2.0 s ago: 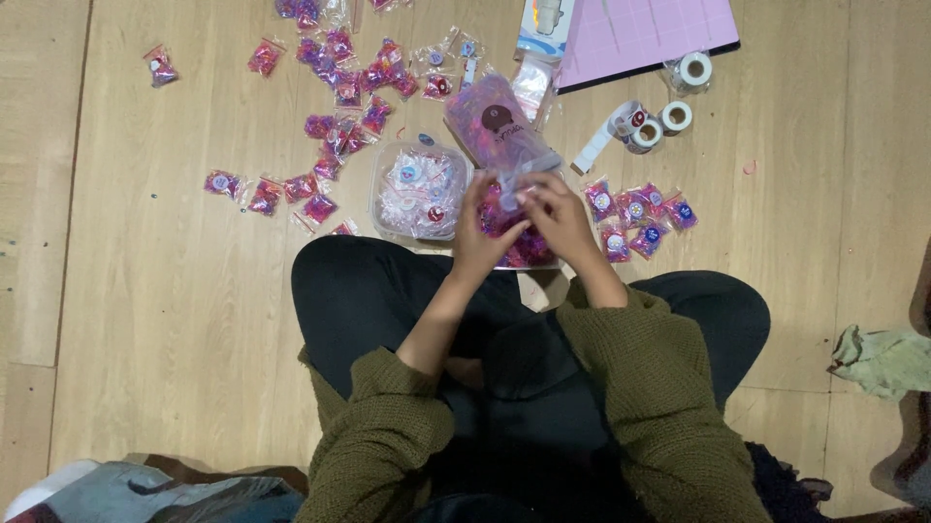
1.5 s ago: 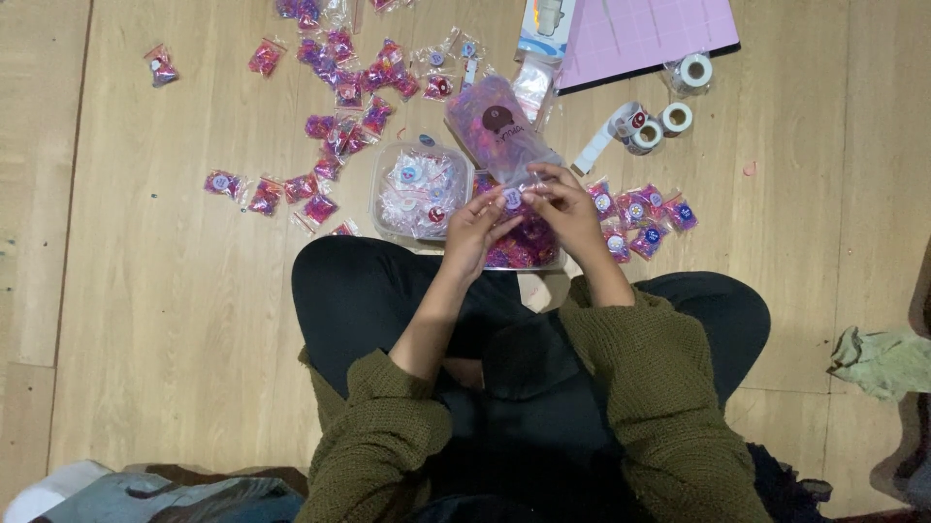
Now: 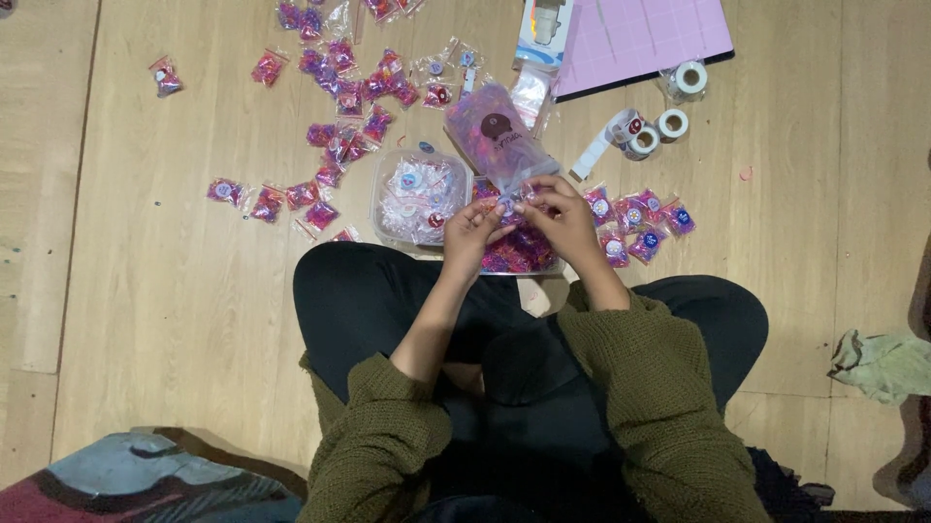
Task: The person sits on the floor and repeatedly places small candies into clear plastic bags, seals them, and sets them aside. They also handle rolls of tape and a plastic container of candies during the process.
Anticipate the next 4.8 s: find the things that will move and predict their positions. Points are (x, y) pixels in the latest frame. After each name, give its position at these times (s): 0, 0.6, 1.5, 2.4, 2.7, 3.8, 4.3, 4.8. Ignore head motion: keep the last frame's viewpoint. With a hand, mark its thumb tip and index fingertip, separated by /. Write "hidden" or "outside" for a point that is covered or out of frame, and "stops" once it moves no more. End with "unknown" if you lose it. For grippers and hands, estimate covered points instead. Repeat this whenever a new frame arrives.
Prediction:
left hand: (504, 204)/(501, 198) (530, 241)/(512, 186) (523, 227)/(503, 192) stops
right hand: (516, 208)/(523, 204) (514, 220)/(523, 214) (529, 194)/(525, 192) (527, 225)/(525, 220) (530, 211)/(529, 202) (518, 223)/(514, 204) (520, 216)/(516, 209) (510, 212)/(515, 219)

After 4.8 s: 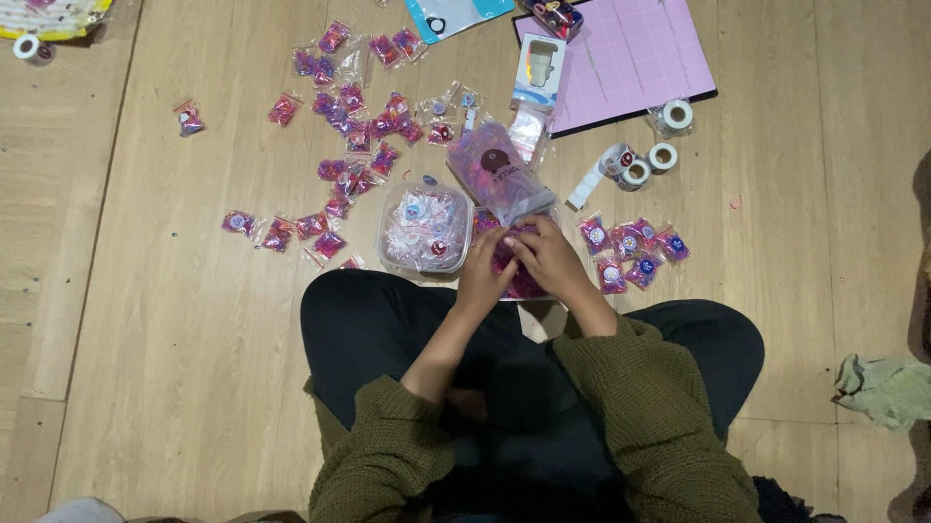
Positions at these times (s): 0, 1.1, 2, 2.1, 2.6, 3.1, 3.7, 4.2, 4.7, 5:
right hand: (508, 242)/(514, 249) (513, 248)/(522, 246) (525, 265)/(521, 251) (529, 262)/(525, 253) (530, 233)/(528, 223) (519, 250)/(515, 240) stops

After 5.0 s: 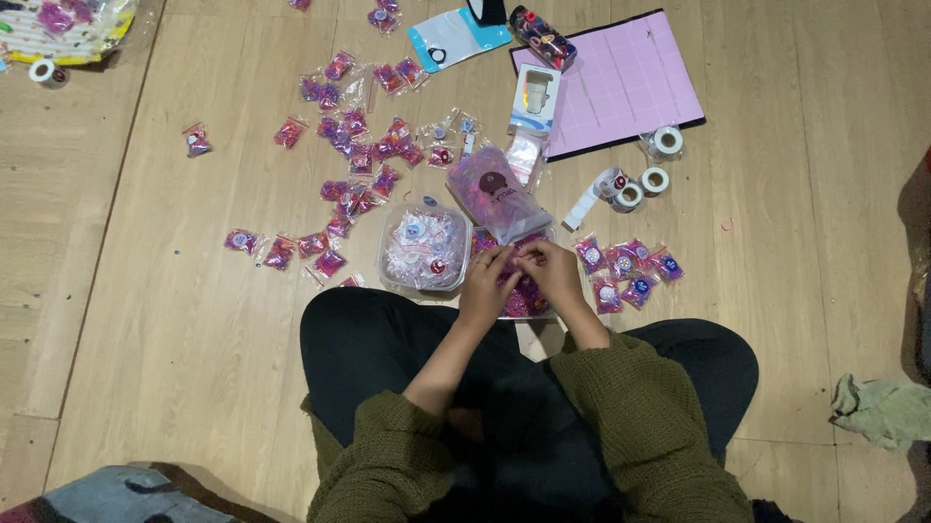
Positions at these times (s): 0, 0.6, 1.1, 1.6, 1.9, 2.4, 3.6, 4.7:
left hand: (517, 275)/(513, 248) (515, 268)/(502, 244) (505, 258)/(506, 244) (503, 256)/(514, 254) (509, 269)/(503, 250) (511, 264)/(503, 245) (502, 254)/(498, 244) (515, 272)/(497, 243)

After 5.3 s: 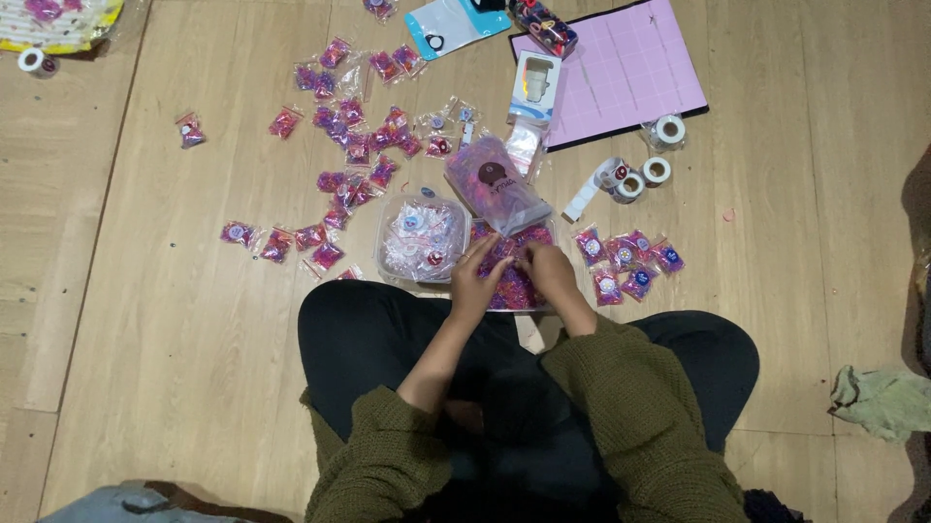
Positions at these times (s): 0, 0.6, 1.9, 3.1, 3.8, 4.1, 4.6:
right hand: (519, 265)/(521, 256) (527, 255)/(527, 245) (519, 257)/(522, 246) (507, 249)/(504, 249) (522, 235)/(517, 241) (522, 232)/(517, 236) (530, 224)/(529, 224)

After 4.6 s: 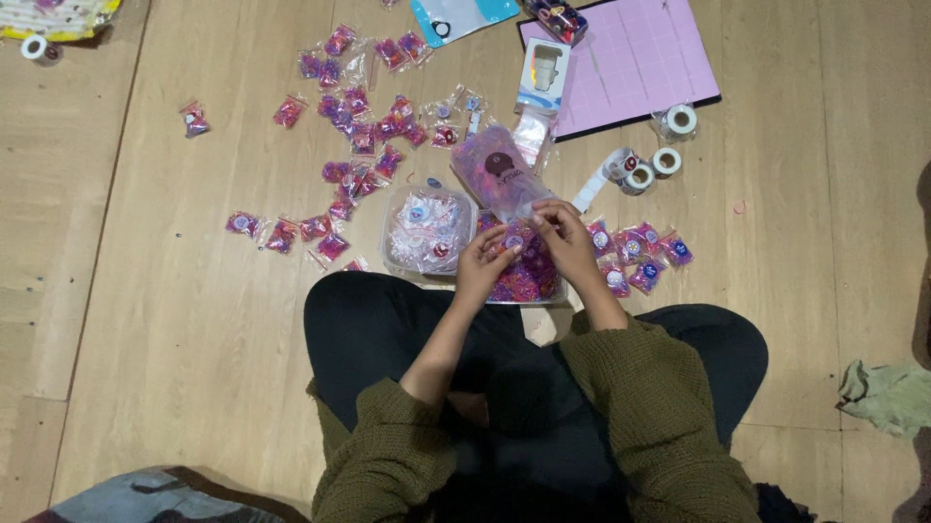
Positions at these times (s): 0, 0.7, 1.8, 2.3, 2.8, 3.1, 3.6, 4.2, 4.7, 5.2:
small clear zip bag with round bluish sticker: (516, 238) (507, 248) (508, 248) (509, 242) (514, 243) (512, 244) (506, 253) stops
right hand: (534, 217)/(534, 217) (511, 241)/(515, 243) (532, 253)/(531, 248) (536, 225)/(540, 216) (522, 238)/(522, 227) (527, 232)/(525, 223) (513, 248)/(511, 242) (517, 252)/(521, 242) (515, 255)/(515, 252) (521, 261)/(519, 252)

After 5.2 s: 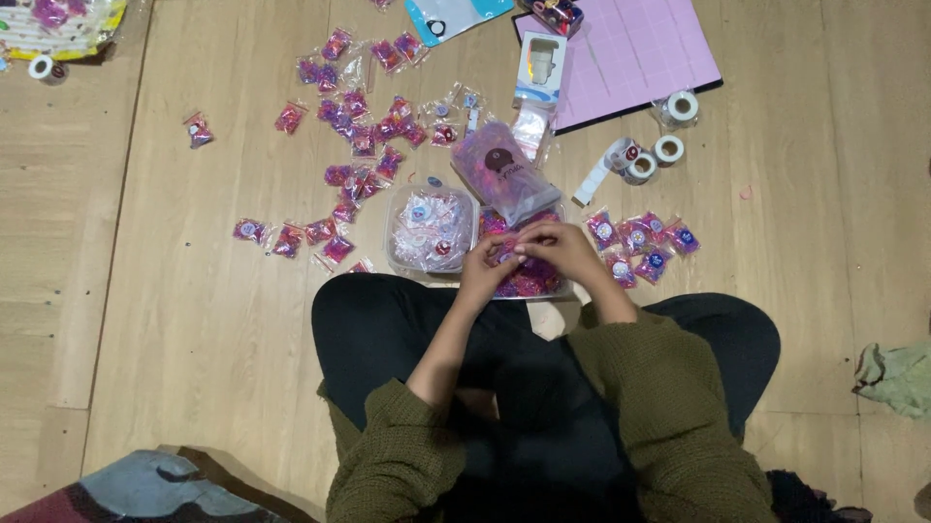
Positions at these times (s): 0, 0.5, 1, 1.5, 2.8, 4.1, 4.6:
small clear zip bag with round bluish sticker: (506, 250) (699, 178) (662, 197) stops
small clear zip bag with round sticker: hidden hidden hidden (432, 212) (506, 229) (507, 252) (507, 251)
left hand: (523, 258)/(512, 231) (505, 249)/(492, 223) (505, 250)/(496, 224) (441, 215)/(436, 205) (492, 209)/(490, 216) (524, 266)/(509, 225) (526, 266)/(506, 226)
right hand: (521, 254)/(519, 245) (706, 181)/(718, 180) (675, 206)/(683, 219) (635, 175)/(645, 170) (518, 236)/(522, 215) (522, 252)/(526, 242) (523, 252)/(513, 246)

